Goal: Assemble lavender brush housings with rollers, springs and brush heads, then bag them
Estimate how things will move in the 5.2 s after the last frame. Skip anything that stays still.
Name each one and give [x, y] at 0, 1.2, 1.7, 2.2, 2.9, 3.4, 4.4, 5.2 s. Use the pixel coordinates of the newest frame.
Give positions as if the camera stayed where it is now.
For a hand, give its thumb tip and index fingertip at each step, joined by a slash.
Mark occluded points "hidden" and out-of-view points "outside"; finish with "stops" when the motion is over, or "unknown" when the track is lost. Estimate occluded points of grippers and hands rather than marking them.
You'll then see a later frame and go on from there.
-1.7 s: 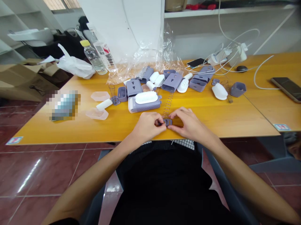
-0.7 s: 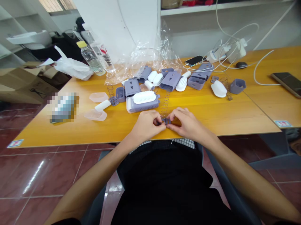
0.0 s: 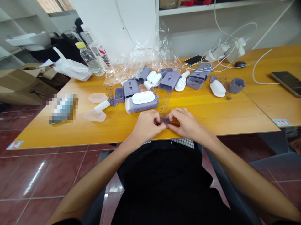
small lavender plate with coil spring: [165, 119] [163, 118] [162, 118] [160, 118] [158, 121] stops
left hand: [162, 124]/[157, 126] [158, 123]/[159, 125] [158, 123]/[157, 125] [160, 125]/[160, 115] [160, 128]/[161, 124] stops
right hand: [168, 124]/[171, 123] [163, 125]/[165, 122] [162, 125]/[166, 122] [163, 125]/[168, 121] stops

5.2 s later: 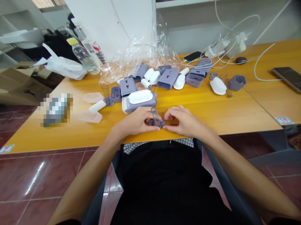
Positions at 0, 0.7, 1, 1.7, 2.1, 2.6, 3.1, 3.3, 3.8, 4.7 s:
small lavender plate with coil spring: [157, 121] [159, 120] [160, 118] [161, 116] [161, 115] [161, 115] [161, 114] [163, 114] [162, 112] [162, 111]
left hand: [161, 130]/[162, 124] [160, 129]/[161, 120] [161, 127]/[159, 123] [162, 124]/[161, 119] [160, 122]/[161, 117] [159, 120]/[162, 117] [158, 120]/[161, 117] [159, 120]/[162, 116] [158, 118]/[162, 115] [158, 117]/[162, 114]
right hand: [164, 127]/[166, 122] [164, 125]/[166, 121] [165, 124]/[165, 119] [163, 122]/[162, 120] [163, 120]/[162, 116] [163, 119]/[163, 117] [162, 119]/[162, 118] [163, 120]/[164, 119] [163, 117]/[165, 117] [163, 116]/[165, 115]

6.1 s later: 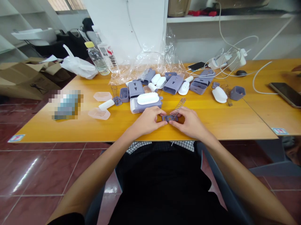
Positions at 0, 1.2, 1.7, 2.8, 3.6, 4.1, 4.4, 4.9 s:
small lavender plate with coil spring: [171, 116] [173, 109] stops
hollow lavender housing shell: [198, 88] [198, 88] [198, 88] [198, 88] [196, 88] [196, 85] [204, 81] [191, 93]
left hand: [167, 122]/[166, 118] [165, 121]/[168, 118] [165, 121]/[168, 119] [169, 125]/[166, 110] [170, 127]/[167, 112] [169, 127]/[167, 113] [168, 126]/[169, 120] [176, 107]/[172, 95]
right hand: [169, 121]/[170, 118] [174, 115]/[175, 110] [180, 112]/[178, 108] [182, 116]/[182, 104] [197, 94]/[198, 90] [194, 93]/[199, 82] [209, 81]/[214, 72] [193, 85]/[187, 81]

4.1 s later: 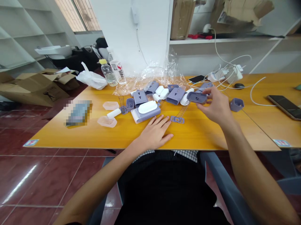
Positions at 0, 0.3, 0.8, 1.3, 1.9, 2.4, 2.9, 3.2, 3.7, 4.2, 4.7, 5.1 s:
small lavender plate with coil spring: [178, 118] [178, 118] [178, 118] [174, 132] [174, 133] [173, 133] [172, 133] [173, 134] [173, 133] [174, 134] [172, 134] [171, 133]
hollow lavender housing shell: [197, 97] [203, 95] [193, 105] [198, 103] [193, 107] [191, 108] [191, 108] [191, 109] [191, 110] [189, 111] [188, 111] [187, 110]
left hand: [173, 135]/[171, 122] [172, 135]/[173, 129] [179, 117]/[175, 106] [186, 118]/[189, 112] [185, 117]/[187, 117] [183, 117]/[186, 118] [183, 118]/[186, 119] [184, 117]/[186, 118] [183, 117]/[186, 119] [182, 117]/[185, 118] [182, 119]/[182, 116] [179, 117]/[178, 114]
right hand: [196, 104]/[200, 95] [209, 95]/[213, 87] [194, 97]/[189, 94] [198, 94]/[196, 97] [191, 100]/[191, 101] [189, 102]/[189, 103] [189, 101]/[190, 103] [188, 101]/[189, 104] [188, 103]/[189, 104] [185, 105]/[186, 107] [184, 104]/[185, 105] [180, 116]/[178, 105]

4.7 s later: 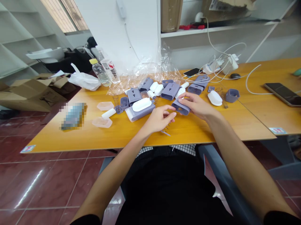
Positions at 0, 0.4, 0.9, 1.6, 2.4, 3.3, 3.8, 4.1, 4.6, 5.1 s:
small lavender plate with coil spring: [166, 130] [166, 130] [167, 117] [164, 103] [160, 104] [160, 106] [159, 110] [160, 110] [157, 108] [157, 112]
hollow lavender housing shell: [181, 106] [179, 105] [187, 100] [191, 94] [187, 94] [186, 94] [182, 97] [183, 95] [184, 98] [182, 100]
lavender brush body with white brush head: [140, 109] [140, 109] [144, 106] [145, 113] [143, 109] [144, 110] [143, 113] [141, 116] [137, 118] [137, 118]
left hand: [176, 114]/[176, 112] [173, 113]/[172, 110] [144, 100]/[142, 94] [147, 121]/[146, 100] [147, 120]/[144, 99] [148, 120]/[145, 100] [152, 117]/[151, 100] [155, 115]/[159, 103] [148, 106]/[152, 106] [143, 106]/[146, 105]
right hand: [176, 100]/[178, 100] [173, 112]/[172, 101] [181, 104]/[182, 91] [183, 97]/[188, 88] [181, 97]/[183, 88] [180, 99]/[182, 85] [178, 102]/[178, 90] [178, 100]/[180, 88] [178, 102]/[181, 88] [177, 103]/[178, 92]

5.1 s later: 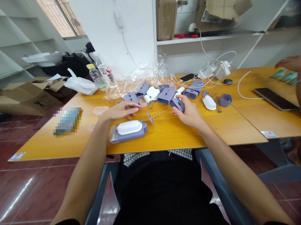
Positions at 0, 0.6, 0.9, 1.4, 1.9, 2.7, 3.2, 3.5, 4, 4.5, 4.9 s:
small lavender plate with coil spring: [153, 117] [151, 120] [152, 122] [152, 124] [152, 126] [152, 124] [152, 122] [151, 121] [158, 118] [165, 114] [163, 110]
hollow lavender housing shell: [178, 105] [173, 108] [174, 107] [171, 110] [170, 113] [169, 113] [168, 114] [169, 113] [171, 111] [174, 109] [174, 109]
lavender brush body with white brush head: [128, 131] [130, 132] [131, 133] [132, 133] [131, 133] [132, 135] [134, 135] [135, 132] [142, 123] [150, 121] [149, 117]
left hand: [140, 111]/[143, 109] [142, 135]/[148, 118] [144, 134]/[148, 119] [144, 134]/[146, 123] [144, 135]/[149, 118] [145, 135]/[151, 130] [144, 133]/[148, 130] [148, 131]/[150, 118] [140, 134]/[145, 112] [150, 130]/[149, 113] [149, 126]/[146, 110]
right hand: [173, 108]/[173, 97] [170, 112]/[169, 100] [170, 112]/[169, 100] [169, 115]/[167, 104] [168, 116]/[166, 106] [167, 117]/[165, 107] [165, 118]/[163, 108] [166, 117]/[164, 108] [168, 115]/[167, 105] [170, 112]/[170, 102] [170, 112]/[170, 103]

